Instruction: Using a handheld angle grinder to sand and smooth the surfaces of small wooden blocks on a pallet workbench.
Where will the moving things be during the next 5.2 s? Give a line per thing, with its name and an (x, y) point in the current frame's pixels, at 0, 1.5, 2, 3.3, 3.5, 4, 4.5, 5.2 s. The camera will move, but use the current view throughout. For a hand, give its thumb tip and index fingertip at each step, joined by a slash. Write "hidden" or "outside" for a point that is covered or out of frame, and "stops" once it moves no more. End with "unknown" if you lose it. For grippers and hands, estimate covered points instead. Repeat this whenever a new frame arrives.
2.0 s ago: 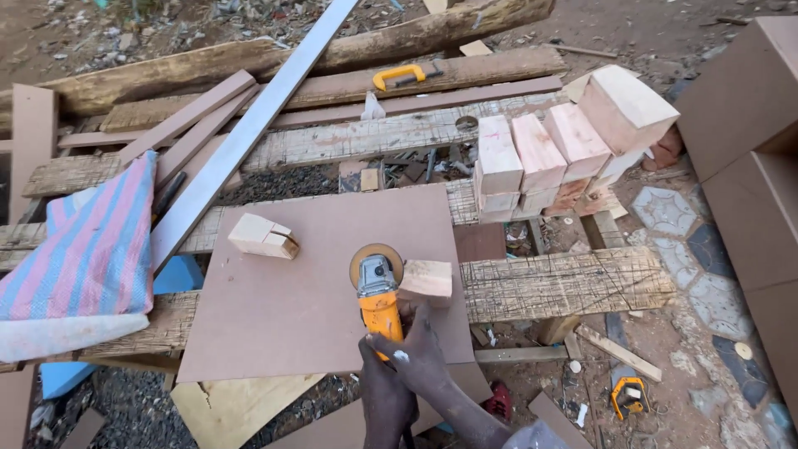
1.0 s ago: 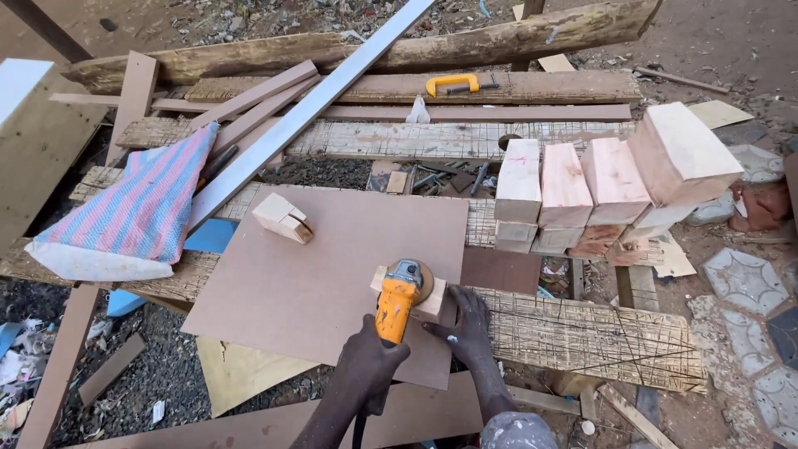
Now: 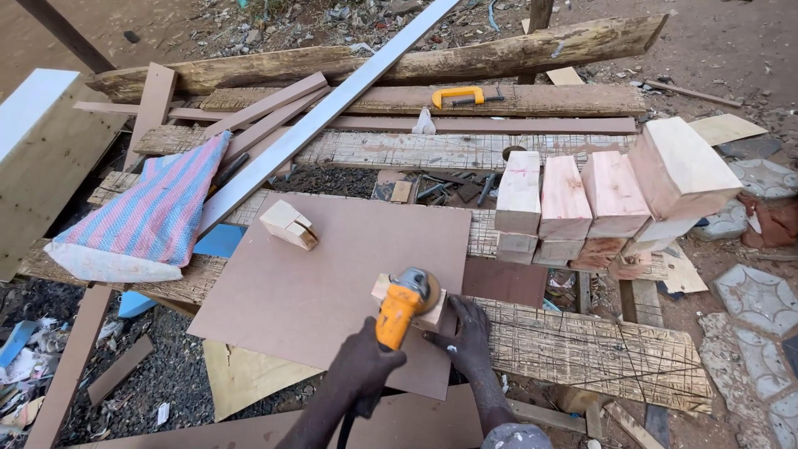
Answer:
orange angle grinder: (398, 313) (385, 331) (357, 310) (380, 336) (343, 317) (351, 309) (359, 299) (402, 313)
left hand: (403, 358)/(385, 339) (396, 378)/(372, 359) (376, 349)/(351, 336) (391, 382)/(365, 363) (358, 355)/(333, 346) (367, 345)/(341, 336) (376, 333)/(349, 322) (414, 355)/(389, 336)

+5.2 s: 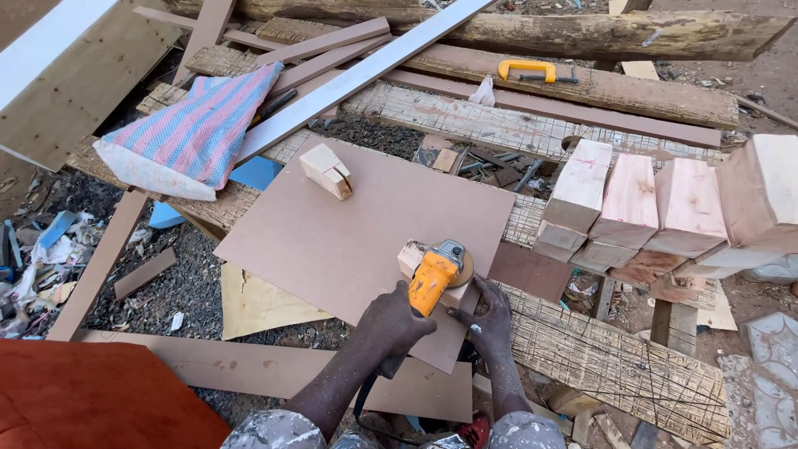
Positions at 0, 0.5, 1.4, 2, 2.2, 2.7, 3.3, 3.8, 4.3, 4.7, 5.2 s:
orange angle grinder: (429, 282) (412, 295) (417, 290) (405, 284) (322, 268) (349, 296) (397, 295) (427, 308) (369, 318) (403, 320) (425, 323)
small tapered wooden block: (434, 272) (437, 272) (437, 272) (440, 275) (435, 272) (425, 298) (436, 298) (428, 296) (431, 295) (434, 298) (426, 296)
left hand: (434, 326)/(410, 301) (417, 341)/(392, 312) (420, 336)/(397, 311) (410, 328)/(389, 306) (338, 299)/(318, 299) (360, 334)/(345, 325) (404, 337)/(383, 322) (429, 356)/(408, 326) (387, 355)/(362, 345) (411, 368)/(388, 347) (429, 374)/(405, 346)
right hand: (449, 310)/(476, 277) (450, 310)/(476, 275) (451, 309)/(476, 275) (448, 308)/(484, 269) (445, 301)/(475, 267) (446, 344)/(477, 279) (442, 324)/(471, 286) stops

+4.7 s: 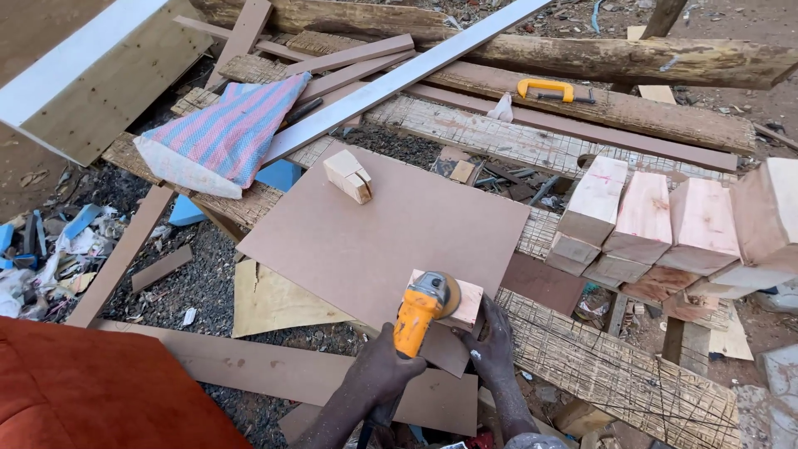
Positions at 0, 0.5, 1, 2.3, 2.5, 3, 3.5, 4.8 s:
orange angle grinder: (416, 318) (438, 321) (423, 303) (359, 339) (360, 324) (415, 321) (387, 303) (450, 308)
left hand: (422, 364)/(400, 343) (440, 370)/(417, 343) (433, 347)/(407, 326) (373, 382)/(351, 366) (370, 368)/(349, 343) (425, 364)/(400, 339) (400, 338)/(376, 328) (452, 351)/(426, 316)
right hand: (456, 327)/(481, 292) (457, 327)/(480, 291) (456, 327)/(482, 290) (456, 328)/(483, 291) (463, 332)/(486, 293) (461, 331)/(482, 292) (457, 328)/(482, 293) (471, 331)/(484, 297)

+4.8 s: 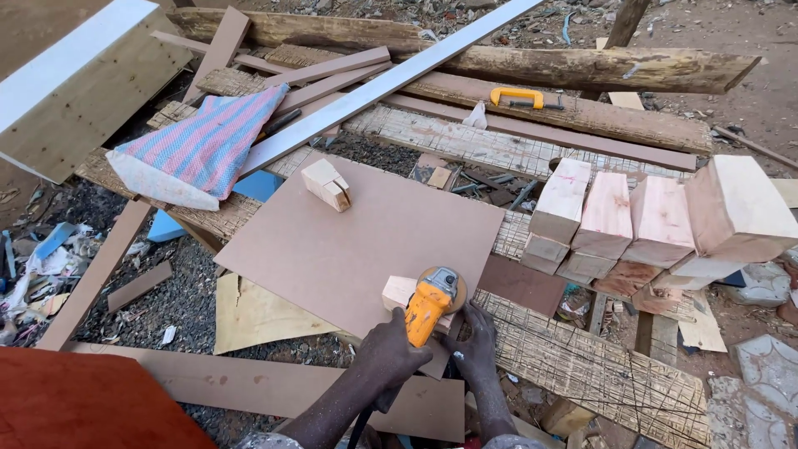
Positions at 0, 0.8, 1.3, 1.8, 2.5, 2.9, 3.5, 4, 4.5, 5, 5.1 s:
orange angle grinder: (426, 311) (375, 292) (365, 300) (379, 328) (371, 324) (390, 317) (381, 304) (402, 312) (408, 332) (313, 336) (329, 328)
left hand: (429, 353)/(404, 320) (380, 328)/(359, 314) (378, 334)/(354, 320) (392, 368)/(360, 344) (385, 366)/(354, 343) (405, 355)/(375, 339) (396, 339)/(369, 326) (416, 349)/(386, 325) (419, 376)/(389, 348) (331, 360)/(317, 360) (346, 358)/(329, 354)
right hand: (451, 334)/(462, 299) (437, 333)/(462, 298) (436, 334)/(462, 297) (440, 336)/(465, 297) (438, 335)/(465, 297) (440, 337)/(465, 297) (440, 336)/(465, 297) (441, 336)/(465, 299) (442, 335)/(462, 299) (440, 321)/(453, 310) (443, 313)/(452, 326)

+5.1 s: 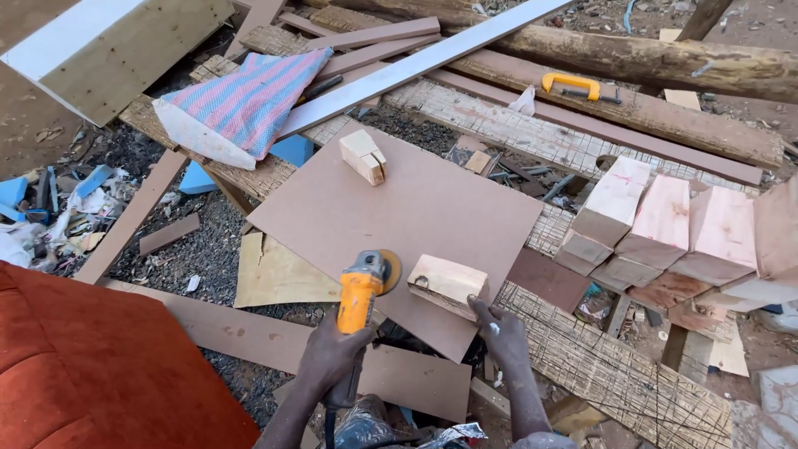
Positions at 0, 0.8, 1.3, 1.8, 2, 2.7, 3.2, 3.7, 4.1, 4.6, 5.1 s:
orange angle grinder: (357, 299) (451, 286) (411, 309) (419, 304) (396, 285) (419, 289) (410, 293) (394, 292) (399, 290) (397, 286) (385, 299)
left hand: (371, 331)/(353, 324) (456, 324)/(432, 302) (414, 351)/(393, 331) (428, 346)/(406, 325) (406, 316)/(386, 306) (427, 326)/(401, 308) (420, 333)/(394, 312) (405, 327)/(382, 313) (410, 326)/(388, 309) (408, 320)/(390, 306) (397, 335)/(378, 328)
right hand: (470, 300)/(476, 314) (460, 320)/(489, 290) (459, 319)/(488, 287) stops

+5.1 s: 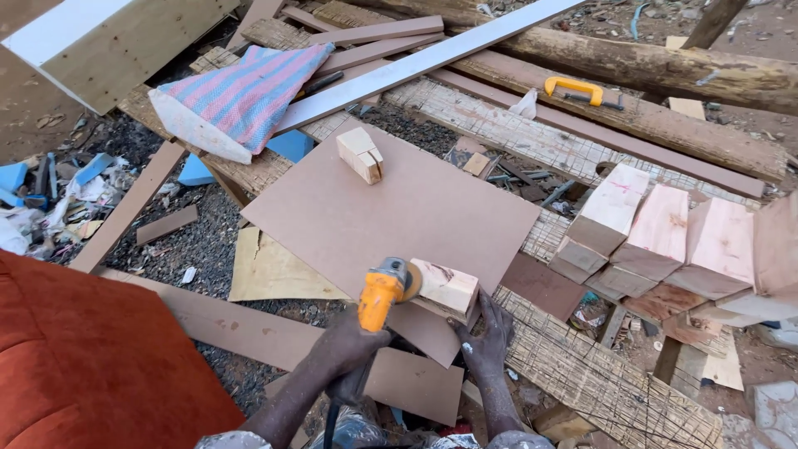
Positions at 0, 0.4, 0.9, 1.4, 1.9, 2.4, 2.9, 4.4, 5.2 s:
orange angle grinder: (378, 299) (360, 307) (374, 295) (403, 301) (381, 297) (384, 287) (419, 311) (420, 316) (391, 288)
left hand: (388, 337)/(370, 328) (367, 345)/(347, 329) (382, 331)/(361, 318) (410, 342)/(389, 322) (388, 333)/(376, 321) (388, 325)/(367, 309) (420, 356)/(397, 312) (423, 364)/(392, 315) (395, 324)/(374, 311)
right hand: (453, 319)/(481, 287) (453, 319)/(484, 286) (452, 326)/(484, 292) (454, 322)/(484, 289) (448, 324)/(481, 296) (447, 336)/(486, 289) (451, 326)/(482, 292) (460, 332)/(483, 292) (453, 330)/(493, 288)

